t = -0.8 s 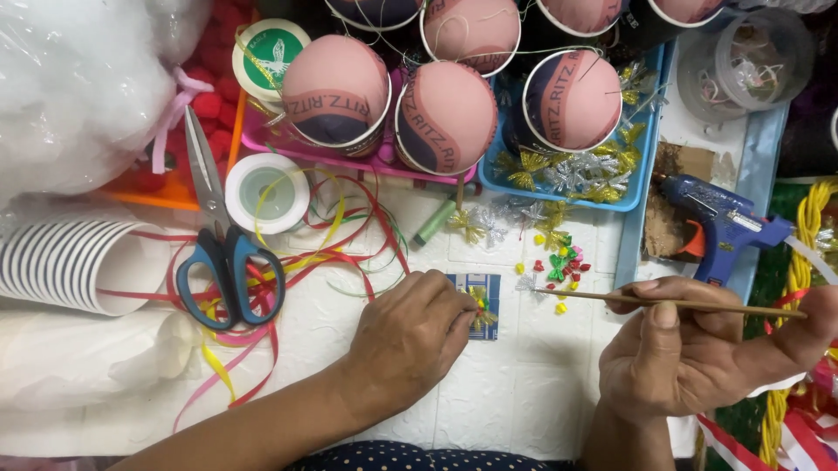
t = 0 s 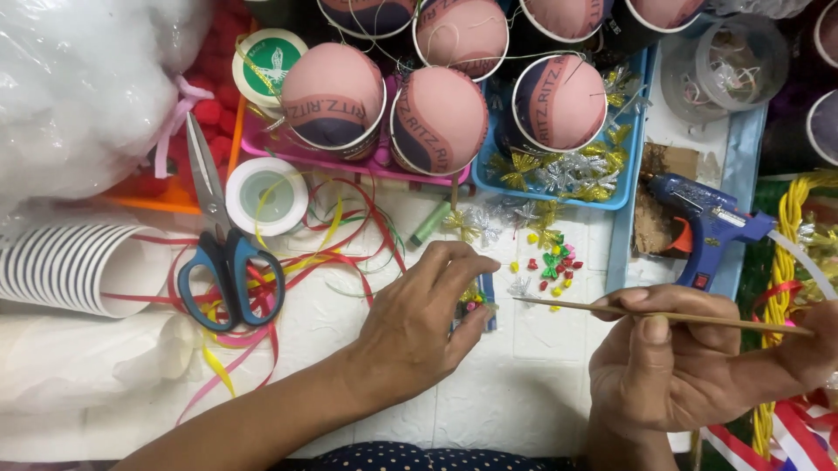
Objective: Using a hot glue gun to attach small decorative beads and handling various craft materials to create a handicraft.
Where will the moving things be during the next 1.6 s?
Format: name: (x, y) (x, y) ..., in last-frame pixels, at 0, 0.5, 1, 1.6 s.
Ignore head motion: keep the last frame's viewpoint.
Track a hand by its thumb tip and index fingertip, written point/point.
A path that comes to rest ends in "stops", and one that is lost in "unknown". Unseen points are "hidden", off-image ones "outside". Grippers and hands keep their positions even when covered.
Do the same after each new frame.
thin wooden stick: (661, 315) (671, 322) (541, 311) (512, 314)
left hand: (485, 309)/(492, 264) (470, 297)/(495, 267) (468, 294)/(490, 269) (454, 288)/(473, 269)
right hand: (659, 314)/(813, 318) (682, 326)/(802, 324) (539, 300)/(527, 281) (498, 297)/(496, 302)

